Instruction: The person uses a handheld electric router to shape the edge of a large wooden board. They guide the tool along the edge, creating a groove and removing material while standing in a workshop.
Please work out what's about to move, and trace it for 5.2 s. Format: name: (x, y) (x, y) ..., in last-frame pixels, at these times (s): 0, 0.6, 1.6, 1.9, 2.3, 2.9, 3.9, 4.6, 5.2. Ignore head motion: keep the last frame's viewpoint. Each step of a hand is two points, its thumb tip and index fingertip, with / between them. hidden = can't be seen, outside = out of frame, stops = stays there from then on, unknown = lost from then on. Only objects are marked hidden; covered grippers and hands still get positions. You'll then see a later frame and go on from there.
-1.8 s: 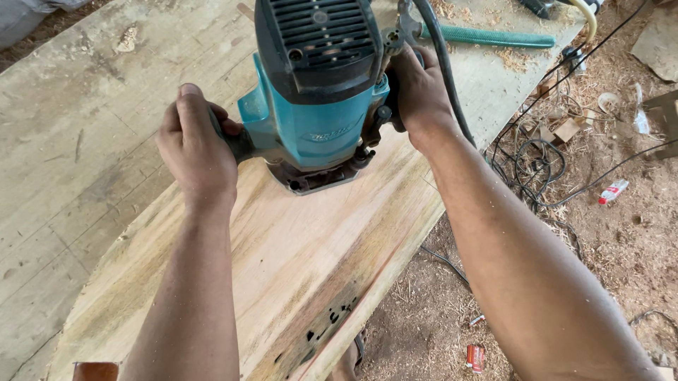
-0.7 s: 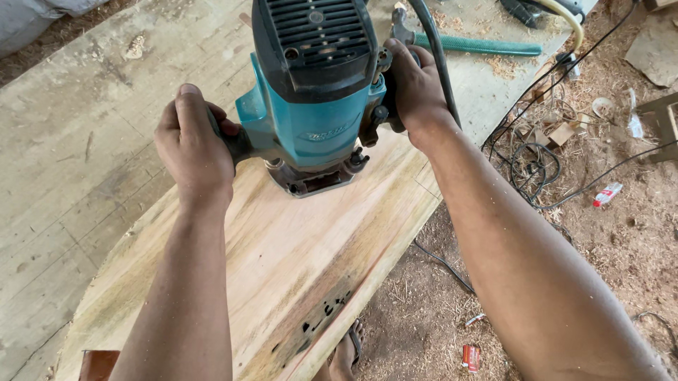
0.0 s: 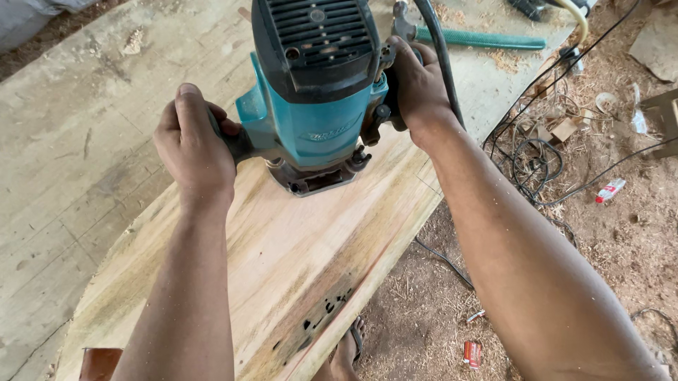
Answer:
teal and black electric router: (317, 97) (316, 99) (396, 116) (415, 118) (414, 106) (408, 100) (412, 106) (437, 116) (405, 103)
left hand: (183, 88)/(214, 115) (183, 91)/(216, 117) (275, 57)/(292, 91) (315, 37)/(325, 76) (322, 27)/(329, 64) (323, 7)/(329, 51) (320, 15)/(327, 54) (350, 25)/(356, 59) (326, 22)/(332, 53)
right hand: (398, 40)/(394, 46) (397, 40)/(393, 47) (488, 81)/(464, 99) (518, 109)/(492, 113) (513, 115)/(490, 119) (503, 112)/(491, 114) (513, 122)/(499, 128) (562, 142)/(550, 136) (494, 124)/(482, 128)

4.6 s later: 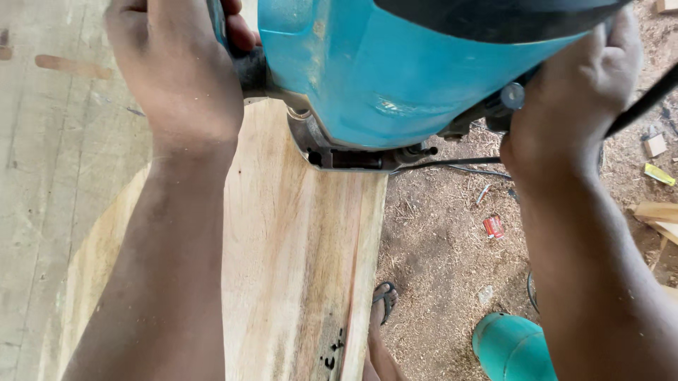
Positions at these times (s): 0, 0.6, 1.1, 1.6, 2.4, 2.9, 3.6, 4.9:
teal and black electric router: (408, 58) (343, 57) (351, 75) (366, 72) (360, 77) (349, 78) (361, 62) (350, 54)
left hand: outside/(226, 27) outside/(176, 37) outside/(190, 40) outside/(197, 49) outside/(208, 44) outside/(192, 50) outside/(195, 49) outside/(201, 26)
right hand: (588, 11)/(559, 6) (472, 23)/(453, 36) (473, 26)/(452, 41) (492, 35)/(469, 48) (490, 43)/(468, 53) (476, 34)/(456, 42) (485, 36)/(463, 52) (474, 20)/(459, 32)

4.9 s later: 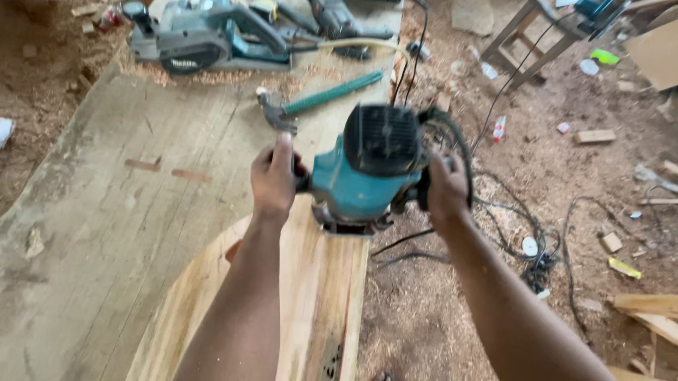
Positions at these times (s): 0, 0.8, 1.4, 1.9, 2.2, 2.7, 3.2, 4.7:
teal and black electric router: (367, 171) (362, 158) (361, 159) (364, 155) (363, 154) (367, 154) stops
left hand: (284, 138)/(296, 160) (264, 133)/(282, 153) (266, 132)/(282, 156) (268, 128)/(285, 152) (270, 126)/(285, 152) (273, 122)/(289, 150) (275, 124)/(291, 151) (274, 128)/(291, 151)
right hand: (436, 155)/(431, 160) (431, 143)/(422, 147) (427, 143)/(420, 146) (428, 140)/(422, 145) (433, 136)/(425, 137) (434, 137)/(426, 142) (435, 140)/(427, 147) (437, 143)/(428, 146)

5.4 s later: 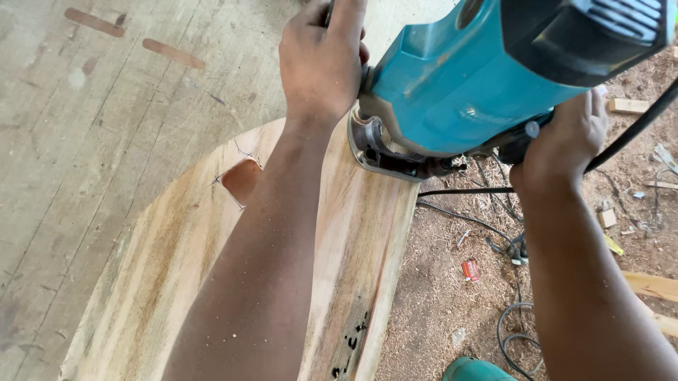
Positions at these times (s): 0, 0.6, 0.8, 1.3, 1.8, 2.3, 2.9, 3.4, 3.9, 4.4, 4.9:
teal and black electric router: (482, 76) (456, 71) (453, 74) (445, 78) (449, 81) (451, 82) (447, 79) (442, 80) (437, 85) (436, 80) (441, 80)
left hand: outside/(359, 40) outside/(332, 44) outside/(331, 48) outside/(332, 47) outside/(331, 50) outside/(331, 45) outside/(327, 50) (316, 2)/(326, 50) (316, 5)/(326, 54) (312, 0)/(324, 51) outside/(324, 49)
right hand: (578, 72)/(562, 75) (547, 68)/(526, 74) (544, 73)/(524, 75) (538, 77)/(520, 74) (541, 76)/(523, 74) (542, 78)/(519, 80) (539, 70)/(513, 72) (534, 72)/(509, 76) (531, 73)/(509, 72) (528, 70)/(504, 67) (529, 68)/(507, 65)

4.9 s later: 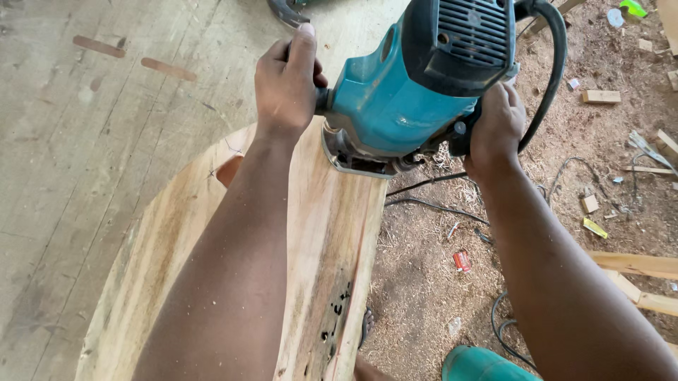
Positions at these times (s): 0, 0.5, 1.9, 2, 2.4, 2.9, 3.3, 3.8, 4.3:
teal and black electric router: (413, 88) (413, 93) (419, 93) (419, 93) (417, 93) (412, 92) (416, 94) (425, 94) (427, 94)
right hand: (489, 76)/(472, 74) (489, 80)/(474, 79) (494, 82)/(477, 84) (495, 88)/(479, 89) (492, 84)/(473, 87) (487, 82)/(471, 86) (490, 83)/(478, 85) (505, 79)/(489, 82) (505, 83)/(492, 88)

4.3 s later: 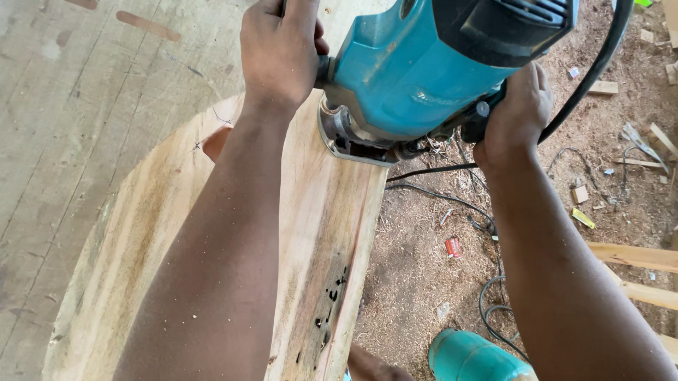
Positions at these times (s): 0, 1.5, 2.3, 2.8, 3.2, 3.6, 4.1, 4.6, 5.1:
teal and black electric router: (434, 64) (442, 65) (443, 73) (457, 71) (436, 95) (439, 106) (432, 105) stops
left hand: outside/(319, 36) (301, 13)/(322, 61) (340, 133)/(350, 147) (398, 186)/(400, 183) (408, 207)/(408, 196) (417, 212)/(409, 200) (410, 208)/(401, 196) stops
right hand: (521, 52)/(504, 58) (509, 49)/(502, 48) (479, 23)/(459, 11) outside outside/(425, 17) outside/(441, 26) outside/(432, 20) outside/(427, 25) outside/(428, 24)

